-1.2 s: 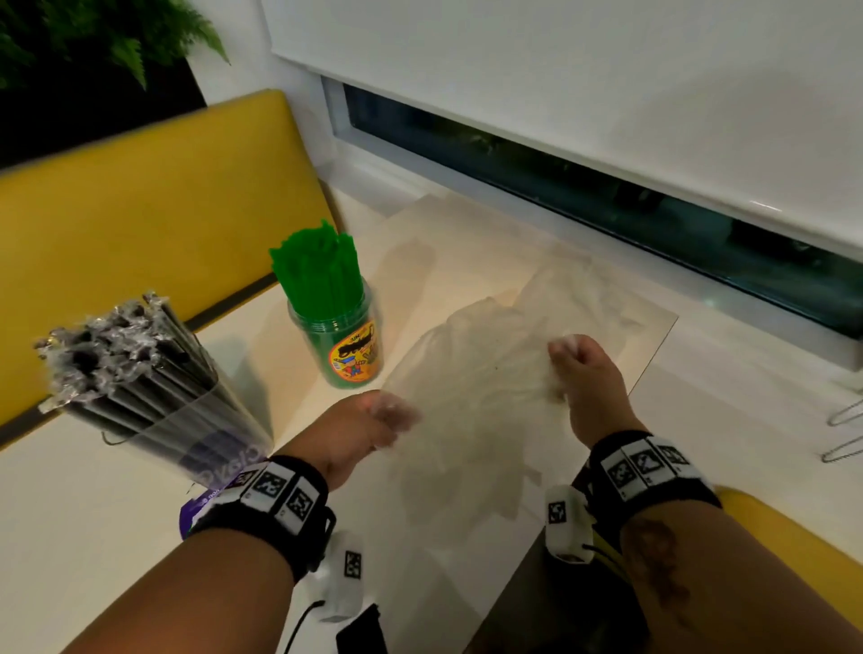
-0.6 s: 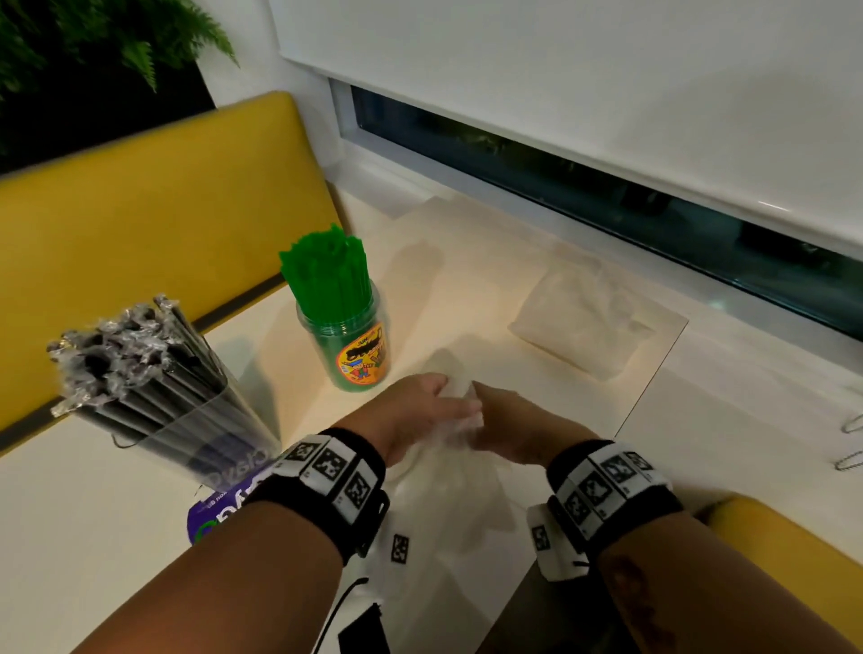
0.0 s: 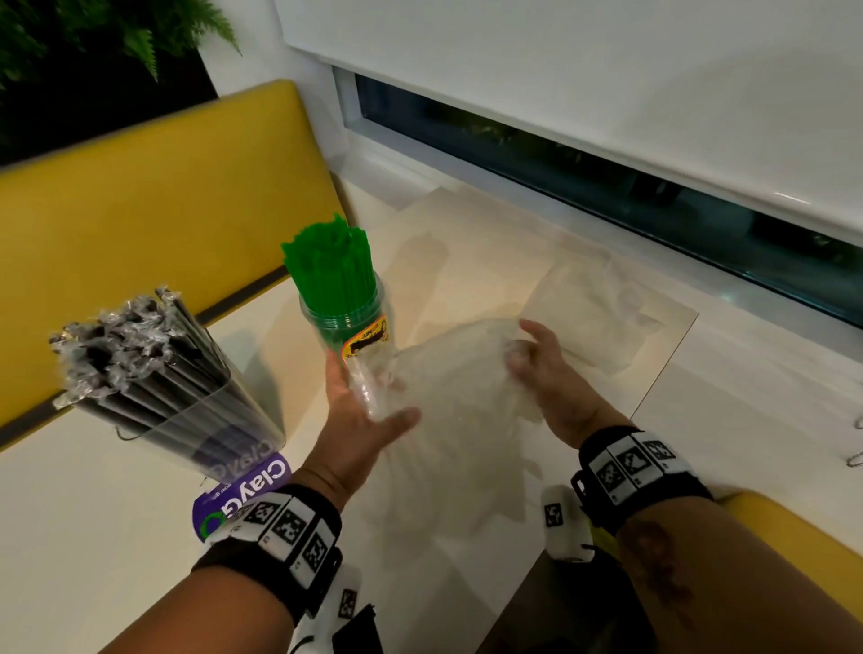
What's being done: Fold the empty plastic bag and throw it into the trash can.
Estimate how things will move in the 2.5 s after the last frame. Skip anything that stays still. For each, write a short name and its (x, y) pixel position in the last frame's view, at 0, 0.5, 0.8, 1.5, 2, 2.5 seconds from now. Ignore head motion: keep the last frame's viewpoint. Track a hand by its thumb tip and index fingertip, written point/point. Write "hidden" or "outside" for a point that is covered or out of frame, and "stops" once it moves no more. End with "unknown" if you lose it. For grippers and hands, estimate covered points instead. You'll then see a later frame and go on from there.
translucent plastic bag: (452, 411) (445, 396) (440, 388) (436, 418) (416, 343) (478, 322)
left hand: (418, 410)/(353, 344) (365, 384)/(360, 379) (403, 413)/(381, 340) (390, 427)/(354, 415) (425, 365)/(439, 362) (476, 343)/(457, 318)
right hand: (501, 354)/(513, 332) (525, 343)/(524, 348) (492, 369)/(490, 368) (482, 398)/(512, 367) (435, 369)/(435, 364) (474, 327)/(494, 321)

